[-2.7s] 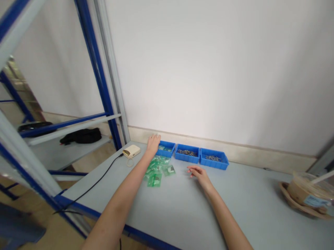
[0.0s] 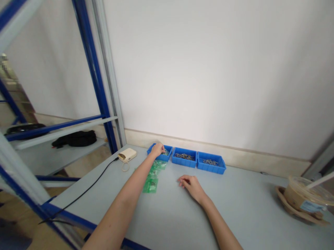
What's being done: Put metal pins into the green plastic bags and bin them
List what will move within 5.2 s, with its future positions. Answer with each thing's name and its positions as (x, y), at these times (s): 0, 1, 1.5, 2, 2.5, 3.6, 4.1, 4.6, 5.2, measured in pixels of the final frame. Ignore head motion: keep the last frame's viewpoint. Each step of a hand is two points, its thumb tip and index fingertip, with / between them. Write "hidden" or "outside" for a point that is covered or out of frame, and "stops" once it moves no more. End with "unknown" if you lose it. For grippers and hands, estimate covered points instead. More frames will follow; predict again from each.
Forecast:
left hand: (164, 152)/(163, 151) (167, 168)/(167, 170) (188, 176)/(187, 179) (184, 177)/(185, 174) (184, 175)/(182, 174) (150, 147)/(150, 144) (156, 153)/(152, 147) (154, 152)/(152, 148) (150, 192)/(154, 181)
right hand: (180, 181)/(177, 183) (185, 181)/(182, 181) (190, 175)/(189, 173) (190, 180)/(189, 177) (189, 177)/(187, 171) (185, 176)/(183, 175) (184, 177)/(181, 177) (183, 178)/(180, 178) (184, 180)/(180, 179)

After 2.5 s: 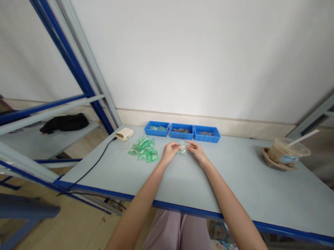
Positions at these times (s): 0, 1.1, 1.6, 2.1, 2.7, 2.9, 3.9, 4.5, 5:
green plastic bag of pins: (151, 156) (151, 156) (151, 156) (151, 156) (151, 156) (151, 155) (180, 145) (174, 141) (163, 128)
left hand: (182, 146)/(180, 146) (146, 124)/(146, 121) (153, 130)/(149, 125) (151, 129)/(149, 126) (152, 162)/(155, 154) (153, 159)/(154, 156) (178, 145)/(178, 146) (172, 140)/(170, 139) (162, 129)/(162, 128)
right hand: (187, 147)/(185, 143) (184, 147)/(181, 146) (182, 148)/(180, 148) (181, 149)/(179, 149) (182, 151)/(179, 150) (182, 151)/(179, 151) (184, 147)/(183, 146) (181, 147)/(180, 145) (180, 147)/(178, 147)

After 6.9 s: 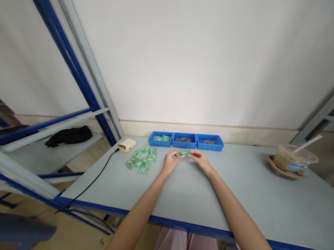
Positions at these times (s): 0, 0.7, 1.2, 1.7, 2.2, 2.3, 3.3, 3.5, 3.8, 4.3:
green plastic bag of pins: hidden hidden hidden hidden (183, 153) (184, 154) (162, 137) hidden hidden hidden
right hand: (189, 156)/(188, 154) (185, 158)/(183, 161) (184, 160)/(182, 163) (183, 161)/(181, 164) (187, 156)/(185, 154) (188, 155)/(187, 153) (184, 159)/(181, 159) stops

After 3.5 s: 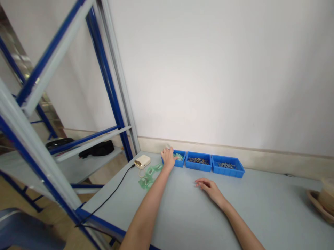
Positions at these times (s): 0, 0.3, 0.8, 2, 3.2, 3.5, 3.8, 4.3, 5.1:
green plastic bag of pins: (167, 170) (167, 170) (170, 175) (197, 177) (176, 155) hidden hidden hidden hidden
green plastic bag of pins: (159, 166) (159, 166) (159, 166) (159, 166) hidden hidden hidden (159, 164) (205, 181)
left hand: (177, 155)/(173, 152) (166, 167)/(161, 167) (171, 177)/(168, 166) (195, 176)/(193, 169) (175, 155)/(173, 154) unknown
right hand: (199, 182)/(195, 182) (199, 183)/(195, 183) (200, 184)/(197, 183) (199, 184)/(197, 179) (199, 181)/(196, 180) (198, 182)/(195, 181) (199, 183)/(196, 183) (198, 184)/(195, 184) (206, 178)/(205, 174)

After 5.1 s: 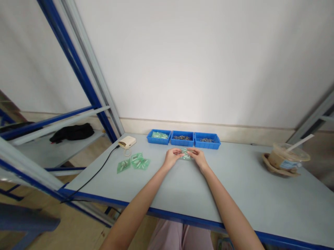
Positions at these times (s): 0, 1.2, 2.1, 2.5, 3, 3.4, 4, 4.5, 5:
green plastic bag of pins: (186, 154) (163, 135) hidden hidden hidden hidden hidden hidden hidden
green plastic bag of pins: (144, 164) (144, 164) (144, 164) (144, 164) (161, 154) (183, 151) (182, 152) (179, 151) (154, 133)
left hand: (185, 155)/(183, 152) (162, 135)/(159, 135) (158, 136)/(159, 134) (144, 168)/(145, 159) (164, 157)/(164, 149) (185, 156)/(183, 144) (181, 153)/(180, 146) (178, 150)/(178, 149) (153, 131)/(151, 131)
right hand: (187, 153)/(187, 150) (183, 154)/(181, 154) (183, 156)/(181, 156) (183, 157)/(181, 157) (181, 156)/(180, 154) (188, 152)/(189, 149) (183, 154)/(181, 152) (183, 154)/(179, 153) (180, 158)/(177, 157)

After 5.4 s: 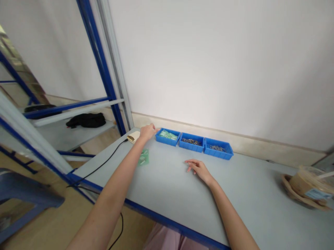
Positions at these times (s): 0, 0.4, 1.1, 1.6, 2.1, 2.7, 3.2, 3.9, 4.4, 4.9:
green plastic bag of pins: (145, 153) (145, 153) (144, 152) (190, 160) (191, 159) (187, 150) (171, 136) hidden hidden hidden
green plastic bag of pins: (144, 160) (144, 160) (144, 160) (144, 160) (144, 160) (144, 160) (144, 160) (144, 161) (186, 161) (190, 152)
left hand: (158, 132)/(153, 132) (138, 161)/(135, 153) (144, 155)/(144, 148) (189, 161)/(194, 156) (189, 157)/(189, 156) (185, 150)/(184, 154) (171, 136)/(169, 138) (146, 159)/(142, 157) (187, 161)/(189, 157) (190, 156)/(188, 153)
right hand: (188, 164)/(184, 163) (187, 166)/(184, 165) (187, 165)/(183, 165) (191, 160)/(191, 154) (195, 162)/(196, 163) (193, 159)/(192, 153) (190, 161)/(187, 159) (190, 163)/(187, 162) (191, 161)/(189, 158) (195, 158)/(195, 154)

